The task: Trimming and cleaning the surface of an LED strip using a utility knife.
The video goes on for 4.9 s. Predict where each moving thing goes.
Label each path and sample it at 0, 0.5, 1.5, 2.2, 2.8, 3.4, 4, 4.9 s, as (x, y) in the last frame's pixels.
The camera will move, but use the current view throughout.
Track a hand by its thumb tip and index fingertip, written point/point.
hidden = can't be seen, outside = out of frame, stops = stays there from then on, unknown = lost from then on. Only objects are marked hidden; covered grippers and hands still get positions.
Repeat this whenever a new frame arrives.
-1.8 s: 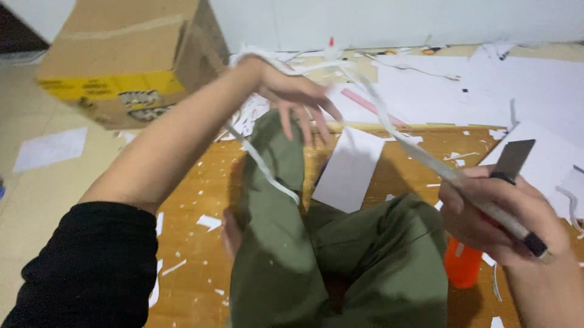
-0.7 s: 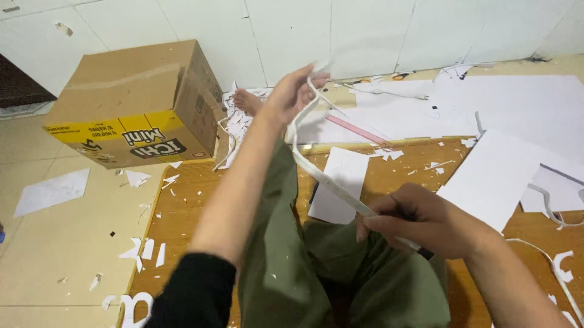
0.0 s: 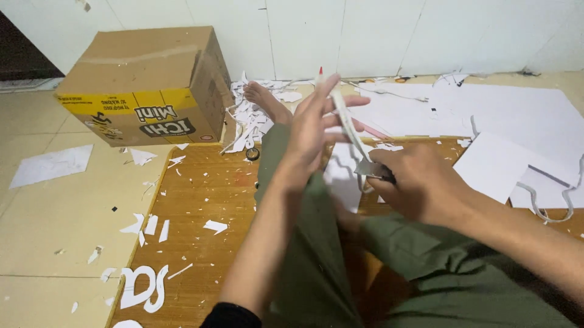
white LED strip: (339, 105) (376, 39) (346, 52) (346, 41) (322, 22) (339, 12) (338, 19) (339, 27)
orange and black utility knife: (385, 173) (383, 132) (371, 99) (397, 46) (365, 107) (355, 92) (338, 98) (346, 105)
left hand: (324, 81)/(341, 77) (367, 30)/(380, 63) (335, 39)/(349, 62) (331, 42)/(353, 63) (311, 17)/(332, 46) (326, 10)/(336, 47) (327, 15)/(329, 43) (329, 20)/(330, 48)
right hand: (375, 181)/(378, 177) (379, 135)/(381, 129) (369, 62)/(356, 78) (393, 30)/(382, 30) (358, 86)/(356, 118) (341, 93)/(343, 116) (332, 98)/(349, 132) (334, 109)/(354, 140)

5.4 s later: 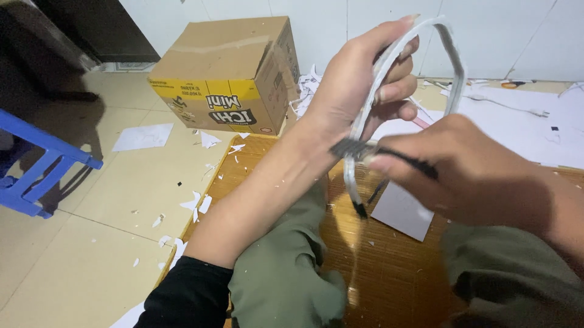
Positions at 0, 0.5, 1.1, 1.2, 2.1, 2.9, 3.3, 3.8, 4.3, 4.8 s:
white LED strip: (412, 33) (411, 36) (412, 38) (405, 40) (413, 34) (435, 41) (420, 66) (458, 27) (432, 33) (437, 36)
orange and black utility knife: (406, 161) (409, 153) (410, 148) (419, 131) (426, 127) (447, 106) (462, 101) (448, 107) (428, 117) (426, 127)
left hand: (403, 19)/(406, 55) (402, 22)/(404, 59) (403, 23)/(399, 65) (398, 25)/(400, 60) (400, 22)/(392, 65) (418, 33)/(473, 46) (426, 45)/(470, 54) (430, 28)/(458, 60) (418, 22)/(406, 69) (424, 29)/(420, 62)
right hand: (377, 168)/(393, 193) (386, 160)/(408, 180) (381, 154)/(407, 184) (394, 132)/(417, 173) (401, 126)/(421, 172) (432, 97)/(428, 138) (446, 85)/(429, 122) (440, 90)/(428, 138) (409, 113)/(415, 162) (406, 126)/(418, 165)

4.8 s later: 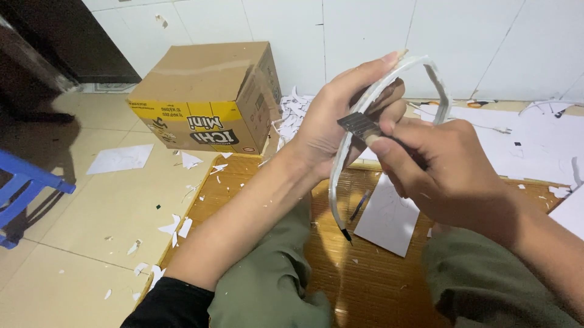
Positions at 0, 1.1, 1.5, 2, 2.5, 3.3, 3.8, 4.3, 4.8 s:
white LED strip: (397, 70) (401, 74) (403, 66) (379, 99) (373, 62) (397, 67) (383, 72) (379, 74) (395, 60)
orange and black utility knife: (397, 148) (401, 150) (392, 159) (395, 148) (379, 170) (387, 153) (376, 166) (380, 174) (388, 150)
left hand: (386, 64)/(384, 92) (384, 66)/(406, 89) (384, 69)/(416, 64) (384, 69)/(408, 83) (361, 63)/(380, 42) (374, 62)/(391, 102) (370, 60)/(375, 103) (371, 59)/(385, 88) (381, 69)/(393, 95)
right hand: (379, 147)/(392, 183) (393, 124)/(396, 175) (384, 129)/(385, 177) (394, 110)/(384, 163) (374, 128)/(374, 190) (386, 117)/(375, 165) (367, 133)/(371, 186) (339, 194)/(349, 192) (364, 158)/(384, 183)

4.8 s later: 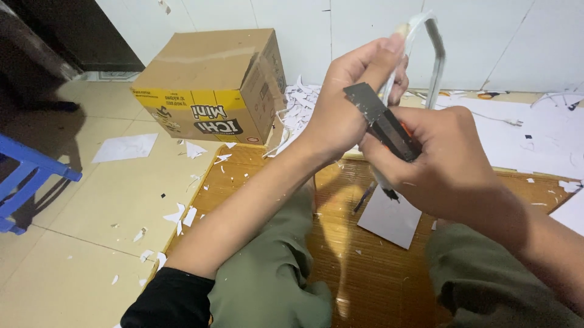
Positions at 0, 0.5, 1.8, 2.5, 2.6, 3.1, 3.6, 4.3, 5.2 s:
white LED strip: (409, 38) (389, 39) (368, 39) (365, 52) (365, 53) (385, 46) (413, 54) (391, 23) (331, 114)
orange and black utility knife: (397, 137) (441, 128) (394, 157) (395, 155) (397, 152) (395, 154) (396, 161) (382, 165) (378, 184)
left hand: (393, 48)/(405, 77) (372, 32)/(385, 77) (360, 24)/(371, 60) (366, 30)/(371, 68) (368, 29)/(373, 69) (379, 35)/(371, 77) (410, 35)/(399, 79) (381, 6)/(374, 59) (334, 100)/(335, 117)
right hand: (371, 145)/(392, 172) (393, 130)/(397, 144) (378, 172)/(384, 188) (382, 169)/(379, 165) (386, 157)/(391, 157) (382, 161)/(383, 151) (387, 179)/(383, 177) (384, 186)/(379, 170) (369, 208)/(351, 197)

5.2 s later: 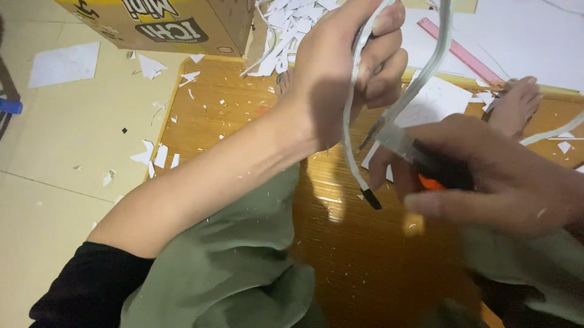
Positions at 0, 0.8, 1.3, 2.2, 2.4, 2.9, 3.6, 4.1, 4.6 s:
white LED strip: (367, 29) (454, 10) outside outside outside outside outside outside (434, 103)
orange and black utility knife: (433, 167) (447, 147) (521, 124) (443, 130) (457, 111) (458, 115) (472, 130) (445, 158) (392, 186)
left hand: outside/(377, 38) (470, 16)/(441, 95) outside/(414, 72) outside/(459, 42) outside/(433, 60) outside/(418, 69) outside/(388, 61) outside/(433, 56) (483, 39)/(425, 127)
right hand: (415, 208)/(382, 182) (387, 163)/(406, 173) (541, 54)/(478, 108) (441, 115)/(424, 147) (442, 113)/(433, 133) (437, 119)/(432, 152) (476, 99)/(467, 152) (424, 100)/(413, 123) (466, 114)/(494, 88)

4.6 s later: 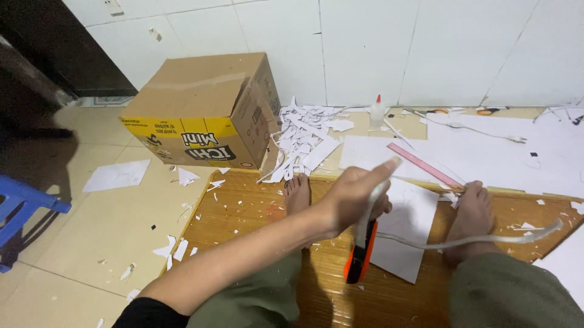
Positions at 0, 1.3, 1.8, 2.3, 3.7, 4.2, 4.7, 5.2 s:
white LED strip: (376, 193) (391, 208) (393, 209) (390, 194) (360, 144) (337, 136) (402, 220) (396, 169)
orange and black utility knife: (361, 248) (387, 238) (388, 240) (373, 238) (363, 218) (391, 197) (441, 170) (444, 145)
left hand: (392, 160)/(374, 207) (413, 168)/(392, 210) (417, 167)/(392, 211) (412, 175)/(398, 201) (349, 129)/(340, 183) (323, 124)/(334, 176) (413, 182)/(400, 237) (394, 158)/(399, 189)

